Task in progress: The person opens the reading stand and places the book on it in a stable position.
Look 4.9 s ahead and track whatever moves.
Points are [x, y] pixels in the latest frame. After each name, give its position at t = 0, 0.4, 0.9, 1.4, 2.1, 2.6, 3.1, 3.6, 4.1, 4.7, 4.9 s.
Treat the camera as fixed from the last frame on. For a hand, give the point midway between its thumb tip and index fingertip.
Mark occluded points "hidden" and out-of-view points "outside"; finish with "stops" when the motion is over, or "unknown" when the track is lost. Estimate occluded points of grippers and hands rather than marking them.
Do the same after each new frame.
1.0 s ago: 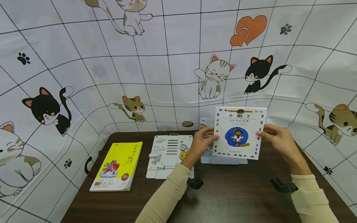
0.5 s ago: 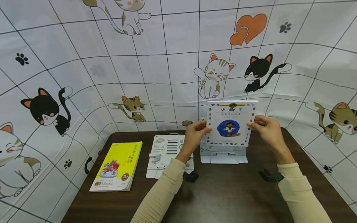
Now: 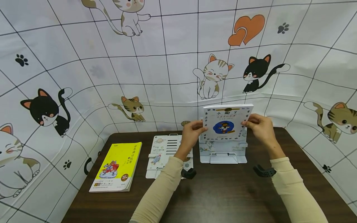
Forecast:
white picture book with blue circle on cover: [225, 124] [225, 125] [224, 131] [223, 135] stops
left hand: [204, 125] [204, 127] [204, 132] [203, 133] [203, 134] [203, 134] [200, 135] [176, 138] [158, 152] [152, 169] [154, 172]
right hand: [240, 120] [239, 121] [239, 127] [239, 130] [240, 132] [240, 131] [241, 130] [227, 137] [197, 156] [181, 172] [180, 174]

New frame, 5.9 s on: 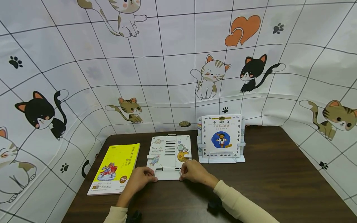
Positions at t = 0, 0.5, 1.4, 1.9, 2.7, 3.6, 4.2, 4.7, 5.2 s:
white folding reading stand with space cartoons: [169, 157] [169, 156] [169, 156] [169, 156] [168, 155] [166, 152] [164, 151] [163, 151] [159, 152]
left hand: [154, 176] [154, 177] [143, 155] [146, 150] [145, 149] [144, 147] [142, 146] [140, 143] [139, 140]
right hand: [179, 177] [179, 177] [189, 156] [186, 155] [185, 154] [186, 149] [182, 143] [182, 144] [177, 151]

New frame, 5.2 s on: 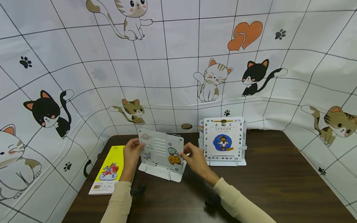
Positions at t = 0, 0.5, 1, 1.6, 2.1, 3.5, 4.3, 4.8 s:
white folding reading stand with space cartoons: [161, 153] [156, 156] [155, 155] [155, 156] [154, 157] [159, 157] [161, 153] [163, 150]
left hand: [141, 141] [142, 135] [150, 130] [148, 130] [146, 146] [152, 159] [145, 153] [139, 143]
right hand: [179, 153] [164, 163] [151, 168] [150, 168] [149, 168] [164, 122] [171, 123] [179, 125]

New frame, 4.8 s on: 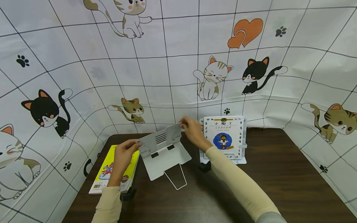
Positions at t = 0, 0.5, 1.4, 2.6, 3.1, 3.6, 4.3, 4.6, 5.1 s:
white folding reading stand with space cartoons: [163, 149] [167, 145] [168, 144] stops
left hand: [139, 142] [142, 133] [145, 130] [146, 130] stops
right hand: [179, 123] [184, 128] [178, 140] [168, 188] [172, 189] [171, 182] [170, 168] [170, 159] [174, 154]

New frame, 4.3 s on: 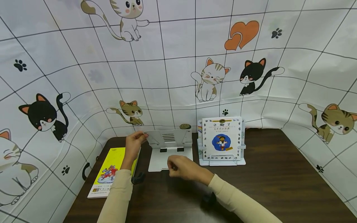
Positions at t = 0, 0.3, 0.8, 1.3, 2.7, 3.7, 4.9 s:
white folding reading stand with space cartoons: [170, 147] [170, 147] [170, 147] [170, 147] [169, 149] [170, 149] [169, 156]
left hand: [145, 134] [145, 134] [145, 134] [145, 135] [145, 139] [145, 141] [158, 163]
right hand: [169, 170] [169, 161] [173, 156] [174, 158] [176, 155] [187, 136] [181, 123]

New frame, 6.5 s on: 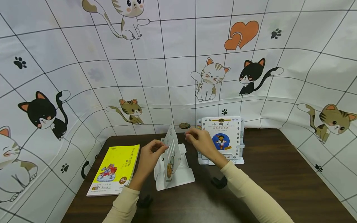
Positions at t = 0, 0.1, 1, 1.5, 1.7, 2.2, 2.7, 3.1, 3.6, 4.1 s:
white folding reading stand with space cartoons: [172, 157] [172, 157] [170, 157] [171, 157] [170, 157] [169, 156] [168, 155] [169, 152] [169, 149] [169, 146]
left hand: [165, 146] [163, 142] [163, 127] [167, 131] [167, 132] [163, 132] [158, 133] [154, 134] [151, 135] [149, 137]
right hand: [184, 135] [185, 138] [177, 168] [174, 168] [174, 168] [176, 168] [178, 164] [183, 157] [187, 149] [188, 139]

